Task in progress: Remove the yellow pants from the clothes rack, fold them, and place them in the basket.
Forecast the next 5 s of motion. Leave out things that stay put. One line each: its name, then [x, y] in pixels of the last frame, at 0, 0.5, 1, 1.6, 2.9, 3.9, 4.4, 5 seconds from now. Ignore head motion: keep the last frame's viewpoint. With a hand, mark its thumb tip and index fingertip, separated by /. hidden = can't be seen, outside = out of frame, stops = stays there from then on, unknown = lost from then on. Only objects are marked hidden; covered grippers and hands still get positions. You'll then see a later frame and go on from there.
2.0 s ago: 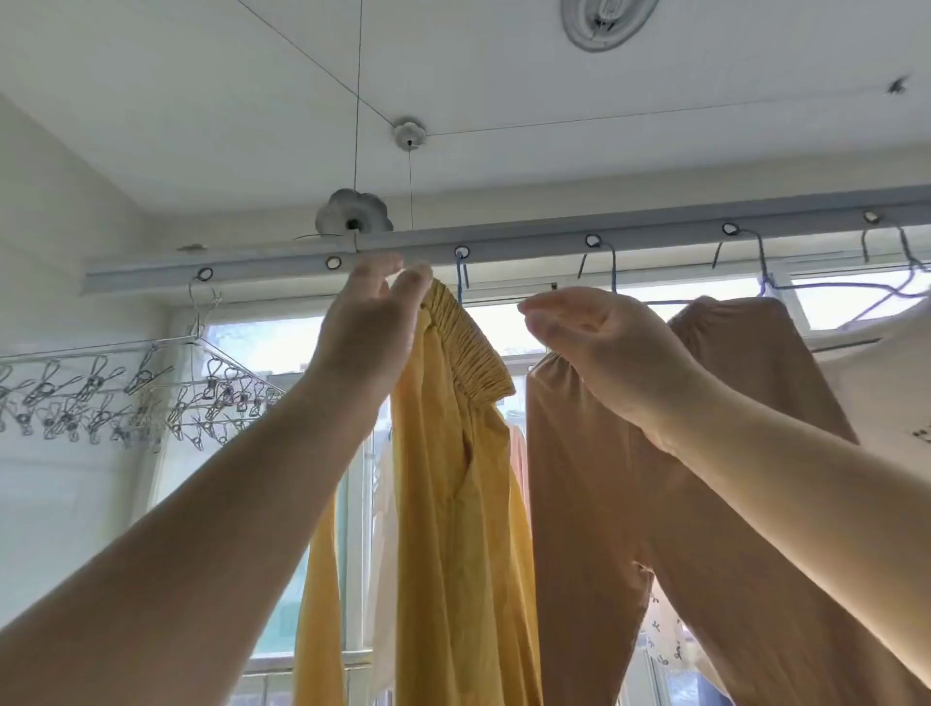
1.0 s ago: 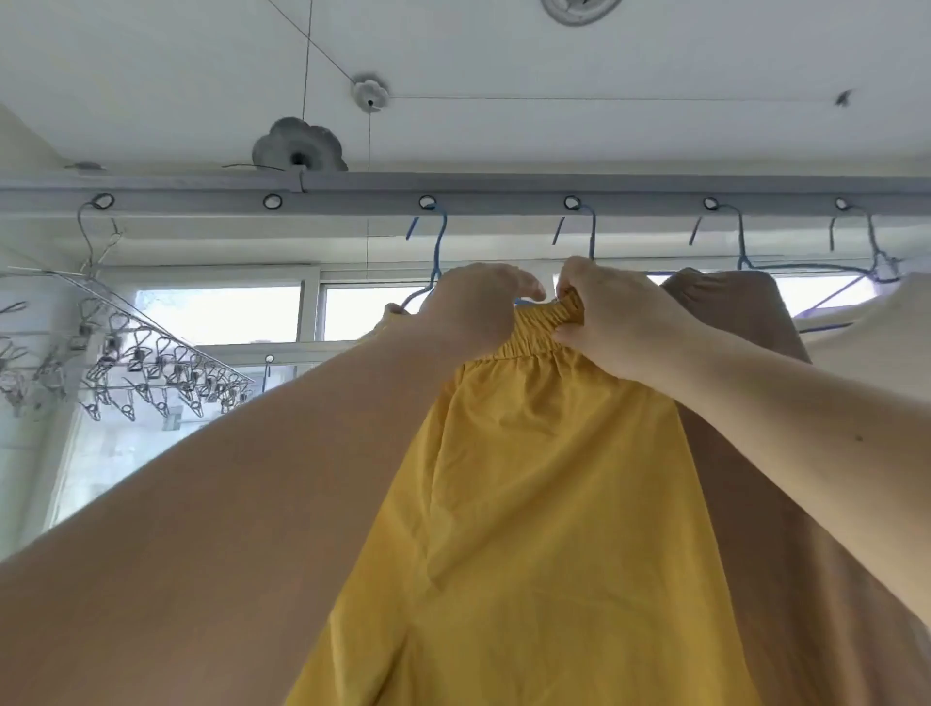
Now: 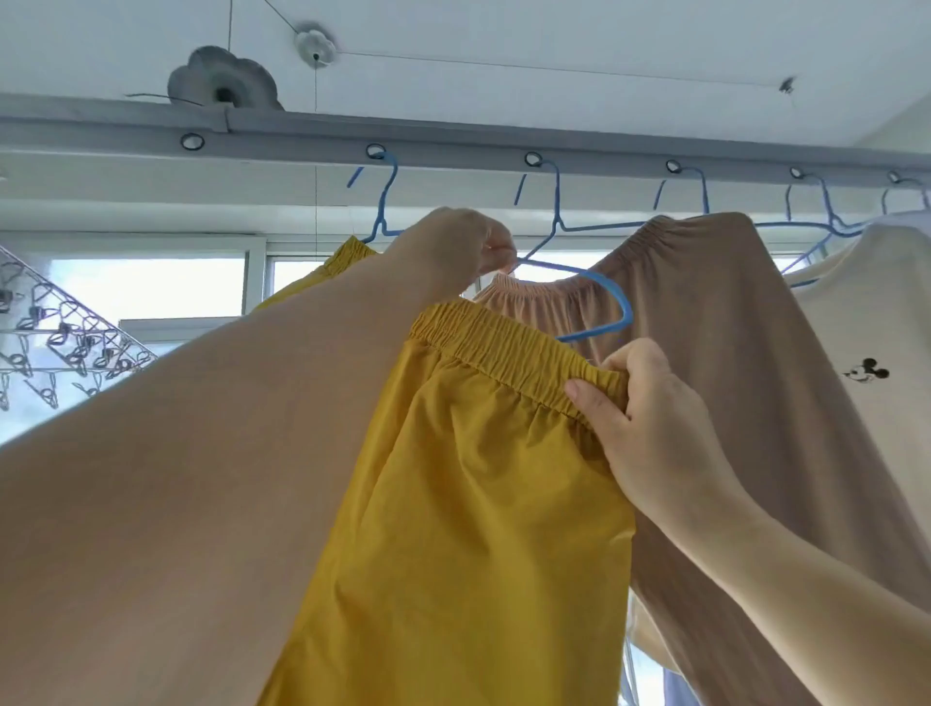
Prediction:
yellow shorts: [465, 531] [454, 555] outside outside outside hidden hidden hidden
blue wire hanger: [400, 240] [426, 254] [426, 254] hidden hidden hidden hidden hidden
left hand: [511, 251]/[512, 258] [439, 300]/[448, 262] [381, 580]/[398, 495] outside outside outside outside outside
right hand: [573, 367]/[595, 368] [543, 335]/[560, 322] [465, 480]/[465, 469] outside outside outside outside outside

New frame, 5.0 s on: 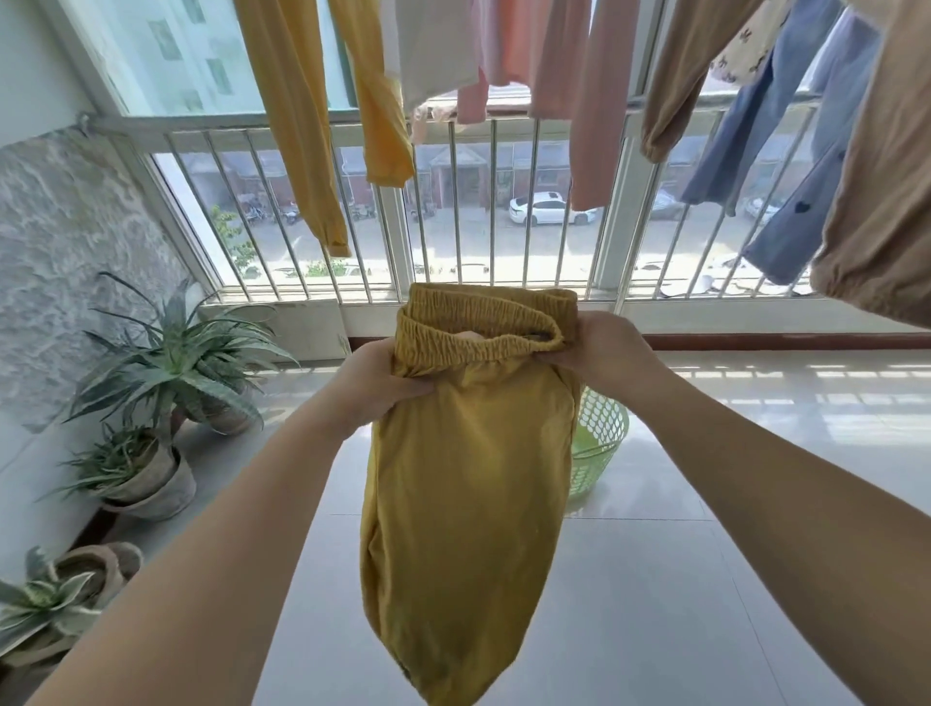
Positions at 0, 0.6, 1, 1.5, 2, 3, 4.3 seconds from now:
yellow shorts: [468, 488] [502, 327] [556, 204] [555, 264] [565, 301] [559, 373] [565, 411]
left hand: [440, 382]/[442, 362] [460, 207]/[454, 211] [515, 95]/[515, 107] [533, 192]/[528, 196] [554, 232]/[552, 233] [526, 342]/[526, 342] [559, 369]/[564, 367]
right hand: [527, 348]/[540, 345] [571, 188]/[561, 199] [632, 66]/[615, 74] [609, 177]/[601, 190] [616, 230]/[610, 239] [580, 337]/[580, 347] [593, 397]/[594, 386]

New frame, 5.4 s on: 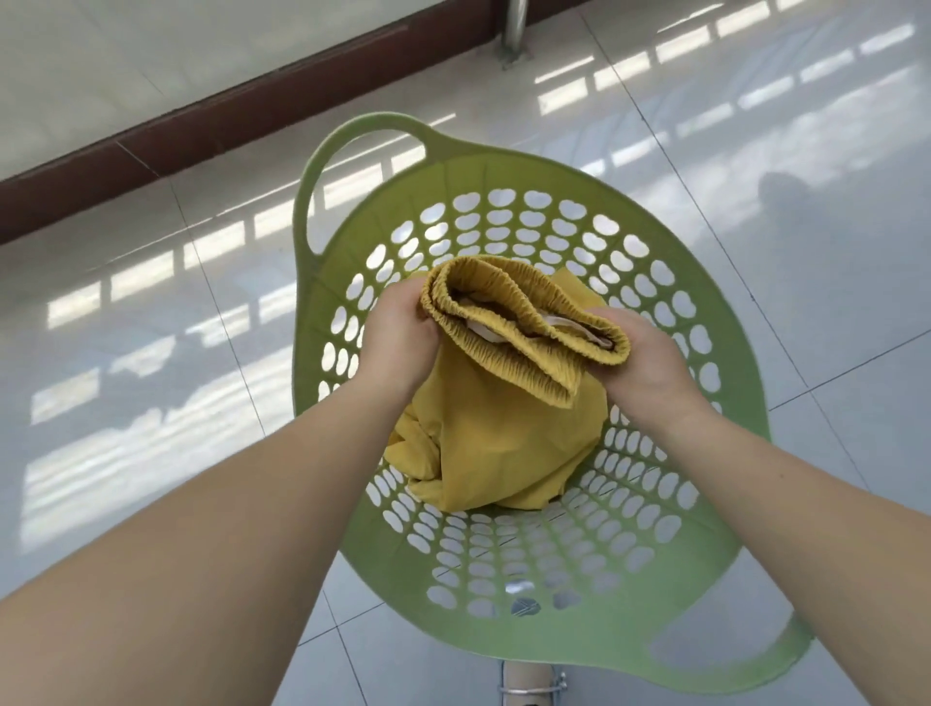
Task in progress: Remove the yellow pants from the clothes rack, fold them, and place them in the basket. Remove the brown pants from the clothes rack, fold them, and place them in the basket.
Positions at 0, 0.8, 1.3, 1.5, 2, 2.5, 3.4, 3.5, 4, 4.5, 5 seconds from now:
left hand: [434, 309]/[459, 305] [442, 428]/[448, 405] [468, 465]/[502, 415] [508, 456]/[554, 405] unknown
right hand: [570, 346]/[558, 321] [551, 457]/[535, 455] [562, 464]/[527, 433] [583, 450]/[547, 407] unknown

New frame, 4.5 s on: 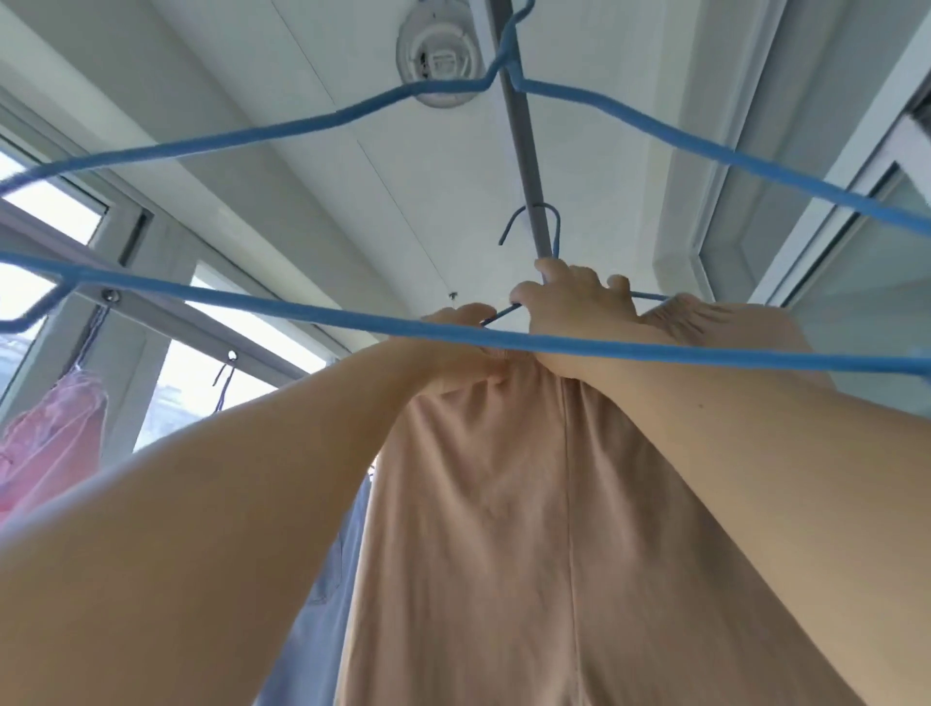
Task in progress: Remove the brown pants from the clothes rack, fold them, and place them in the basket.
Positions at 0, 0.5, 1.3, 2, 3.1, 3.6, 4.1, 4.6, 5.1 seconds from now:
brown pants: [567, 539] [600, 549] [529, 592] outside hidden hidden hidden hidden hidden
blue wire hanger: [553, 291] [557, 289] [511, 300] [481, 337] hidden hidden hidden hidden hidden
left hand: [503, 368]/[498, 324] [492, 309]/[468, 319] [413, 366]/[379, 377] [515, 561]/[505, 565] unknown
right hand: [543, 314]/[512, 295] [545, 291]/[530, 303] [551, 277]/[538, 293] [523, 505]/[496, 479] unknown

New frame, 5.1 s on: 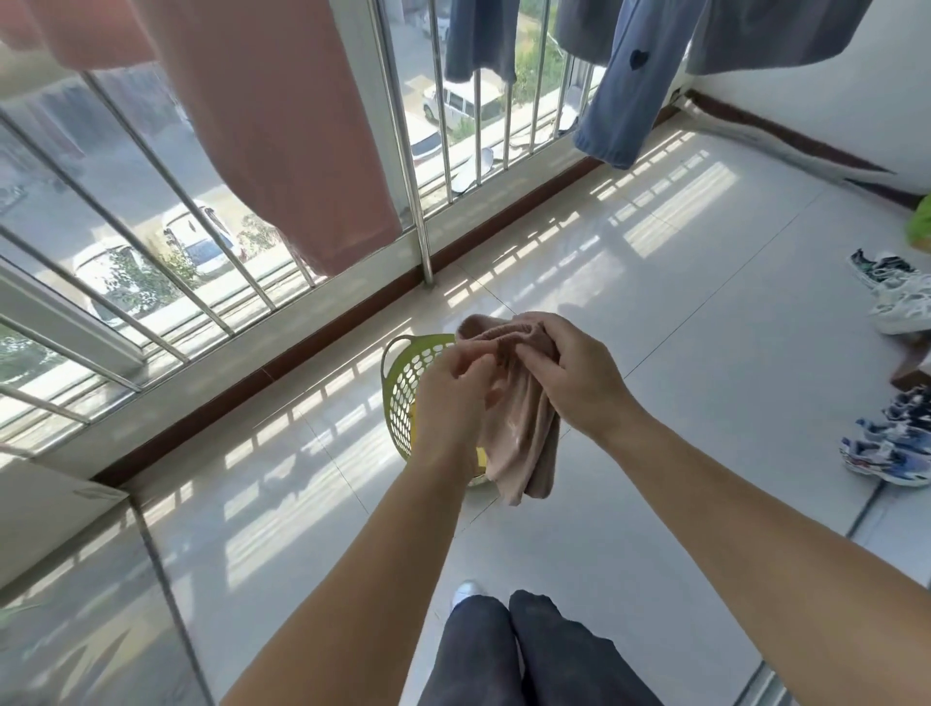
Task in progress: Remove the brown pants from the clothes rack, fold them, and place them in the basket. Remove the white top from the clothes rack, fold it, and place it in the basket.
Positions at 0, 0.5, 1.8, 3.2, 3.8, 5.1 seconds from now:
brown pants: [516, 415] [504, 373] [471, 330] [477, 400] [480, 414] [550, 391]
left hand: [494, 358]/[502, 346] [487, 332]/[480, 304] [451, 300]/[447, 287] [466, 422]/[466, 414] [458, 399]/[454, 383] [645, 255]/[653, 207]
right hand: [520, 342]/[507, 321] [545, 285]/[531, 266] [483, 274]/[475, 263] [493, 410]/[488, 402] [496, 385]/[493, 378] [672, 274]/[669, 254]

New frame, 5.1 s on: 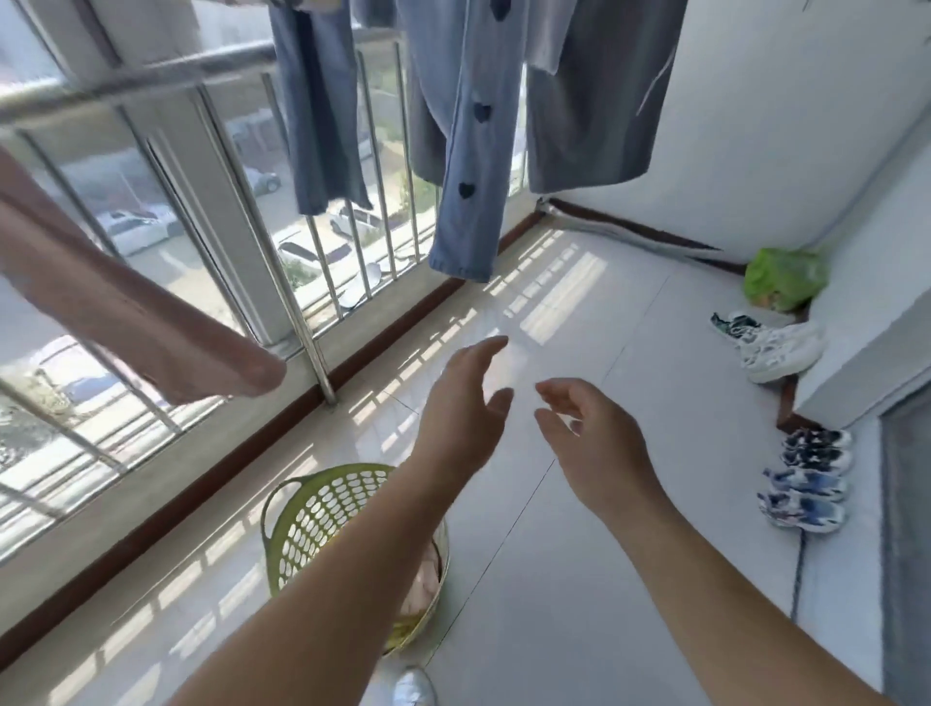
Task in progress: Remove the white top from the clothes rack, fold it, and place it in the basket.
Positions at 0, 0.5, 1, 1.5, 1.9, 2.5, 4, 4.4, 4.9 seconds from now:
white top with Mickey logo: hidden outside outside outside outside outside outside [721, 59] [615, 279]
left hand: [508, 385]/[506, 331] outside unknown
right hand: [539, 405]/[532, 380] outside unknown

